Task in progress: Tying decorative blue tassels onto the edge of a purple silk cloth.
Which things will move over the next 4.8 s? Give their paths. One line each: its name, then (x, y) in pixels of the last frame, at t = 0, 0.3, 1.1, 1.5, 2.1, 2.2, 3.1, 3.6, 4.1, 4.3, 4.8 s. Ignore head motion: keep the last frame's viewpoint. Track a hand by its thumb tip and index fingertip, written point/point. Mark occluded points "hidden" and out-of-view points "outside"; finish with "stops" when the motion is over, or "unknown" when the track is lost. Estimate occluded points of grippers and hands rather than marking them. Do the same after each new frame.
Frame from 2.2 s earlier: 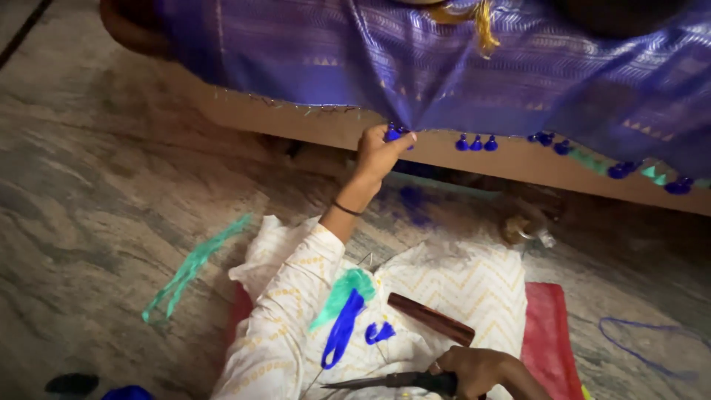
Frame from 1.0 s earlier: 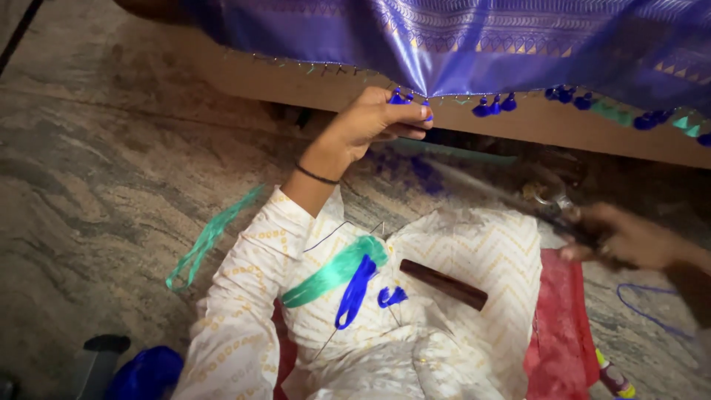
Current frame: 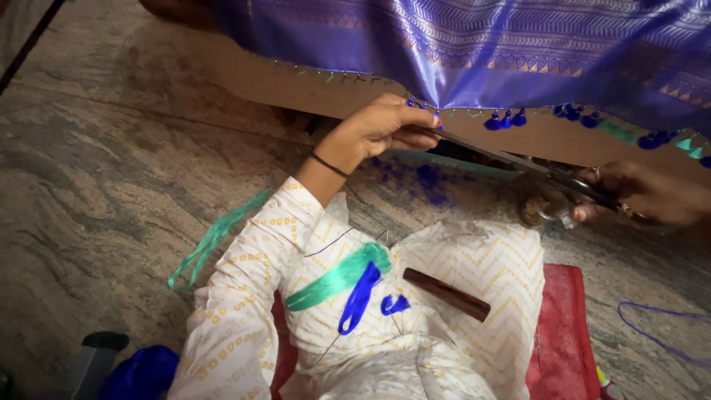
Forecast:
black-handled scissors: (550, 174) (552, 180) (552, 185) (550, 179) (502, 291) (460, 335) (432, 345) (441, 344) stops
cluster of blue tassels: (425, 113) (425, 111) (427, 115) (427, 116) (431, 117) (434, 120) (435, 118) (443, 115) (439, 120) (440, 118) (451, 119)
purple silk cloth: (461, 51) (462, 48) (467, 52) (464, 53) (461, 45) (461, 50) (507, 94) (511, 90) (468, 67) (473, 58) (480, 32)
left hand: (433, 119)/(435, 123) (434, 117)/(435, 122) (434, 122)/(435, 126) (434, 123)/(434, 127) (416, 99)/(435, 108) (423, 100)/(440, 112) (417, 105)/(425, 108) (440, 102)/(454, 105) (452, 134)/(461, 135) (448, 137)/(448, 142) (447, 129)/(467, 112)
right hand: (577, 218)/(570, 203) (579, 225)/(584, 212) (589, 227)/(584, 212) (601, 222)/(581, 202) (507, 330)/(510, 312) (481, 375)/(483, 353) (449, 358)/(436, 339) (442, 348)/(435, 327) (471, 154)/(467, 150) (461, 119)/(447, 124) (465, 135)/(454, 136)

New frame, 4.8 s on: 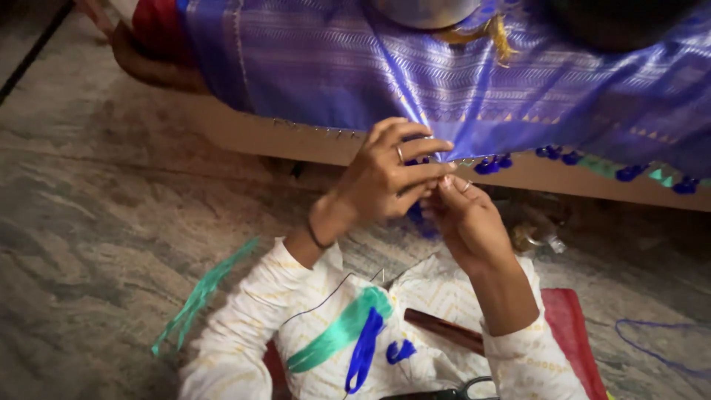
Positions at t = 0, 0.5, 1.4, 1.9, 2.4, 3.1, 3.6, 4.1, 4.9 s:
black-handled scissors: (450, 393) (450, 393) (450, 393) hidden hidden (527, 209) (516, 203) (519, 201) (523, 193)
cluster of blue tassels: (431, 167) (452, 173) (463, 177) (450, 152) (436, 125) (429, 118) (424, 115) stops
left hand: (428, 179)/(446, 163) (439, 178)/(459, 175) (446, 185)/(462, 184) (453, 153)/(465, 149) (442, 126)/(453, 121) (433, 120)/(438, 128) (425, 119)/(434, 120) (423, 119)/(430, 120) (422, 127)/(429, 128)
right hand: (446, 179)/(435, 181) (452, 189)/(444, 194) (439, 222)/(432, 234) unknown

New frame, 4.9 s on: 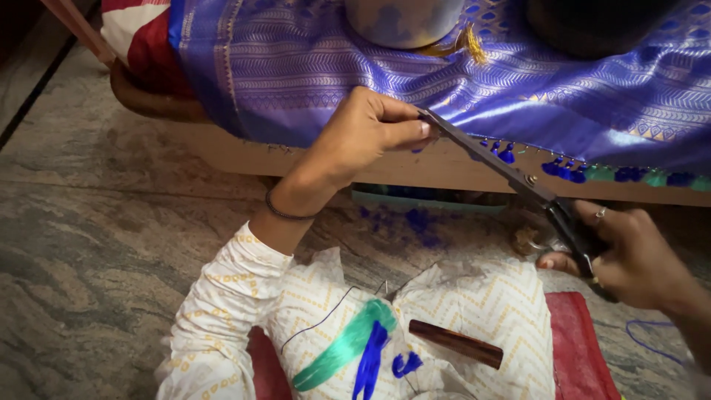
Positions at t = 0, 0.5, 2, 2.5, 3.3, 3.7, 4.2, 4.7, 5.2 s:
black-handled scissors: (533, 189) (537, 178) (540, 180) (538, 177) (527, 171) (535, 168) (532, 174) (539, 176) (538, 171)
cluster of blue tassels: (424, 117) (417, 121) (414, 130) stops
purple silk cloth: (442, 83) (438, 85) (433, 84) stops
left hand: (427, 127)/(434, 128) (422, 131)/(426, 134) (417, 139)/(425, 136) (415, 137)/(422, 135) (410, 136)/(419, 135) (411, 136)/(418, 134) (412, 139)/(421, 138) stops
right hand: (539, 265)/(562, 240) (559, 249)/(571, 217) (559, 260)/(571, 209) (553, 247)/(568, 210) (551, 240)/(560, 200) (562, 236)/(565, 196) (558, 244)/(568, 207) (564, 251)/(572, 198) (568, 241)/(582, 202)

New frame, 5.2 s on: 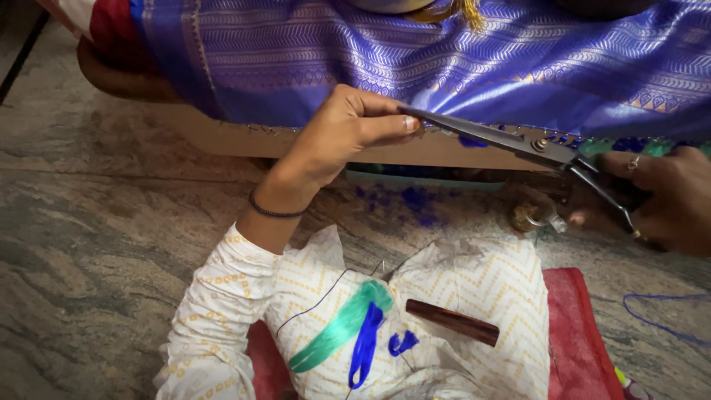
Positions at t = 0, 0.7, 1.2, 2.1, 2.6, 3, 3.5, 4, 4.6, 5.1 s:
black-handled scissors: (542, 150) (538, 145) (549, 150) (455, 378) (455, 383) (484, 373) stops
mint green thread bundle with needle: (342, 324) (342, 324) (342, 324) (342, 324) (342, 324) (342, 324) (342, 324) (342, 324) (366, 294) (457, 272)
cluster of blue tassels: (408, 113) (408, 114) (409, 114) (399, 137) (394, 113) stops
purple silk cloth: (424, 61) (424, 59) (427, 60) (425, 61) (443, 55) stops
looped blue thread bundle: (366, 344) (366, 344) (366, 344) (366, 344) (366, 344) (366, 344) (352, 309) (384, 297) (370, 330) (370, 330)
left hand: (411, 124)/(421, 120) (412, 125)/(423, 121) (411, 122)/(422, 117) (383, 116)/(400, 112) (394, 159)/(397, 154) (296, 232)/(298, 227) (279, 340)/(299, 348) (271, 337)/(275, 337) (373, 240)/(374, 232) (458, 245)/(458, 236)
right hand: (573, 223)/(588, 182) (568, 233)/(582, 185) (579, 236)/(592, 183) outside/(481, 392) (459, 388)/(445, 364) (378, 376)/(362, 373) (363, 352)/(359, 345) (369, 339)/(358, 333) (387, 256)/(388, 235) (470, 230)/(468, 222)

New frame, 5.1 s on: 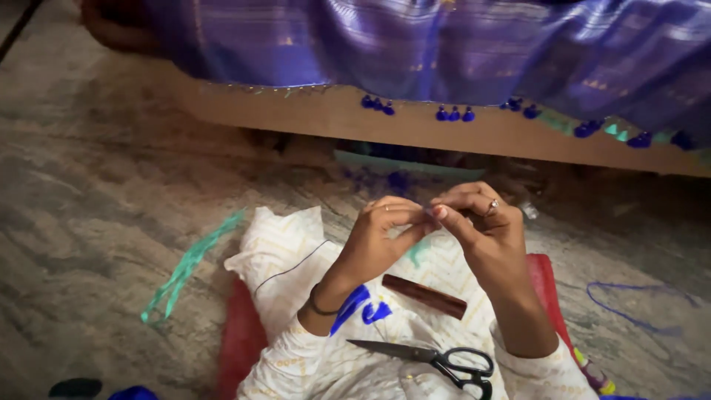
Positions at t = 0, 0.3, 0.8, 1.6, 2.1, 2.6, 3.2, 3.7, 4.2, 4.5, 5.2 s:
brown comb: (424, 296) (415, 290) (493, 299) (541, 261) (528, 270) (495, 270) (514, 258) (518, 267) (520, 245) (522, 261) (507, 269)
mint green thread bundle with needle: (420, 244) (405, 219) (495, 207) (479, 272) (474, 274) (472, 271) (463, 266) stops
left hand: (427, 225)/(427, 217) (424, 181)/(429, 174) (538, 149)/(548, 154) (434, 277)/(438, 268) (428, 268)/(428, 262) (428, 274)/(427, 273) (422, 269)/(420, 267) (417, 271)/(416, 265) stops
right hand: (438, 212)/(437, 204) (433, 273)/(434, 256) (493, 302)/(491, 290) (529, 275)/(528, 275) (530, 276)/(533, 272) (514, 280)/(516, 277) (519, 275)/(520, 269) (523, 275)/(521, 259) (515, 264)/(522, 247) (514, 267)/(517, 251) (506, 286)/(507, 273)

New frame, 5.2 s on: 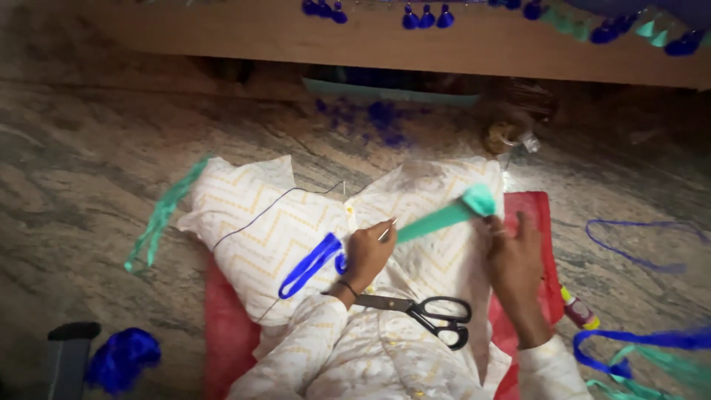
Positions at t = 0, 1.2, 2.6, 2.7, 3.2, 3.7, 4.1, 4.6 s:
brown comb: (487, 220) (520, 195) (515, 196) (502, 216) (496, 200) (420, 279) stops
mint green thread bundle with needle: (443, 218) (446, 217) (448, 212) (444, 213) (442, 212) (467, 206) (494, 183) (482, 179)
purple silk cloth: (611, 9) (611, 9) (611, 9) (611, 9) (611, 9) (611, 9) (611, 9) outside
left hand: (393, 226)/(392, 218) (392, 227)/(394, 220) (394, 228)/(394, 220) (394, 228)/(394, 221) (392, 230)/(394, 220) (467, 192)/(469, 184) (487, 55)/(478, 42) (468, 38)/(469, 36)
right hand: (488, 237)/(489, 223) (510, 216)/(508, 201) (505, 220)/(505, 208) (500, 227)/(497, 211) (503, 224)/(503, 216) (477, 190)/(473, 182) (557, 145)/(544, 141) (520, 158)/(509, 154)

